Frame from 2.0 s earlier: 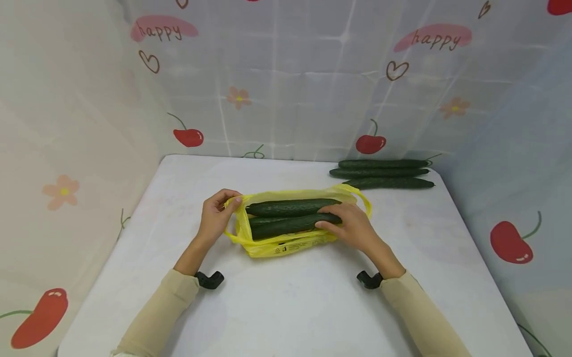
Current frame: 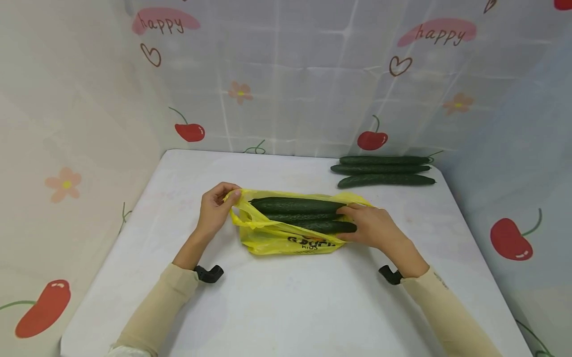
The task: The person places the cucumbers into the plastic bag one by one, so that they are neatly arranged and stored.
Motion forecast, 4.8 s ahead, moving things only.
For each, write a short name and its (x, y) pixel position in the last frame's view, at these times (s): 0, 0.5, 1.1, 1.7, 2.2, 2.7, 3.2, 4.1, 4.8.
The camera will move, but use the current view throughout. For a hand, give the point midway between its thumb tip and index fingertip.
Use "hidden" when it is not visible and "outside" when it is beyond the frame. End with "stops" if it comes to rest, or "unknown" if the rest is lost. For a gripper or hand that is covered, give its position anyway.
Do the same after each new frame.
right hand: (341, 226) (345, 224) (379, 188) (401, 182) (411, 178) (410, 180) (406, 181) (405, 189) (408, 191)

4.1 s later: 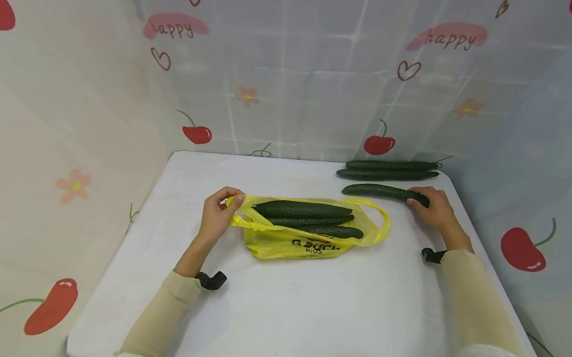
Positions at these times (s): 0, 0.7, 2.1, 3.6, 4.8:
dark green cucumber: (386, 191) (388, 190) (356, 203) (299, 226) (303, 224)
right hand: (412, 195) (415, 196) (387, 209) (319, 223) (327, 216)

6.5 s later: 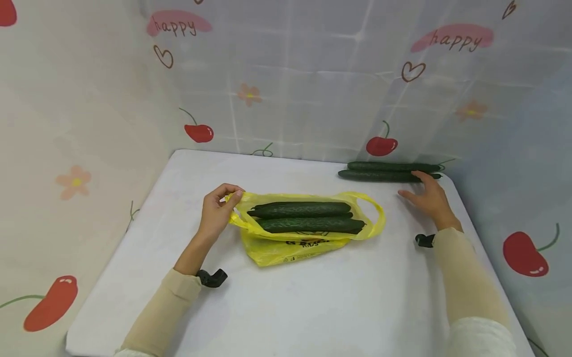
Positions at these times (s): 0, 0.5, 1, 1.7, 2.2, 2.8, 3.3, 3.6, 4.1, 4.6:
dark green cucumber: (389, 177) (389, 179) (396, 193) (399, 198) (389, 188) (340, 197) (309, 210) (303, 211) stops
right hand: (408, 180) (406, 181) (407, 193) (411, 201) (411, 199) (369, 203) (337, 210) (321, 211) (319, 210) (343, 211)

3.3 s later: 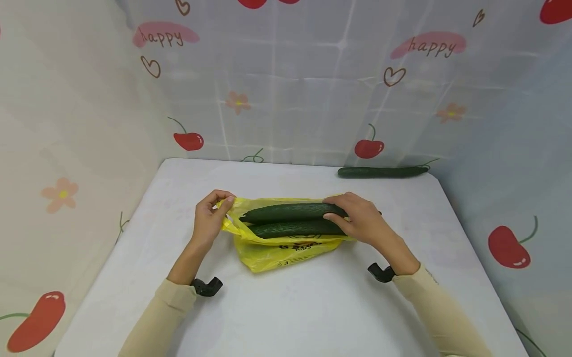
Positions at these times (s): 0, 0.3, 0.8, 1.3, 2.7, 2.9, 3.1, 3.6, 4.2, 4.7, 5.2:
left hand: (236, 198) (236, 197) (236, 196) (236, 197) (232, 186) (232, 181) (239, 185) (237, 195) (237, 197) stops
right hand: (327, 212) (312, 214) (310, 213) (333, 212) (379, 187) (385, 184) (385, 194) (387, 193) (393, 174) (394, 175) (391, 178)

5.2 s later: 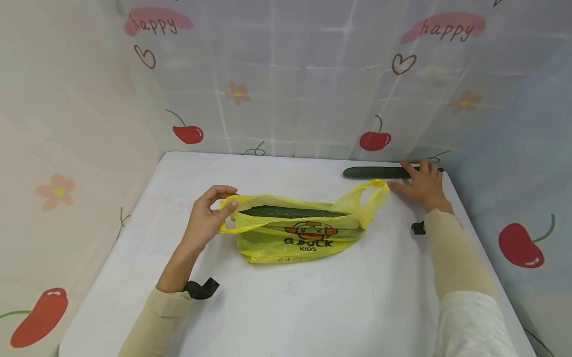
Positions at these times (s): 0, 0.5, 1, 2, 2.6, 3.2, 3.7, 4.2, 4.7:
dark green cucumber: (391, 173) (392, 183) (393, 187) (363, 184) (304, 216) (311, 225) (298, 218) stops
left hand: (239, 196) (237, 198) (238, 199) (242, 195) (240, 187) (242, 177) (246, 177) (244, 175) (237, 176)
right hand: (398, 172) (411, 183) (418, 189) (397, 182) (338, 208) (339, 218) (319, 212) (322, 214) (343, 226)

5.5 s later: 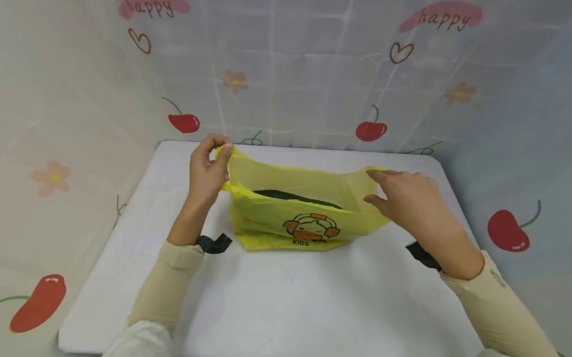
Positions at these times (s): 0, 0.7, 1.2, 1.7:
yellow plastic bag: (302, 206) (302, 212) (298, 223) hidden
left hand: (234, 146) (235, 173) (233, 200) unknown
right hand: (370, 189) (364, 189) (366, 217) unknown

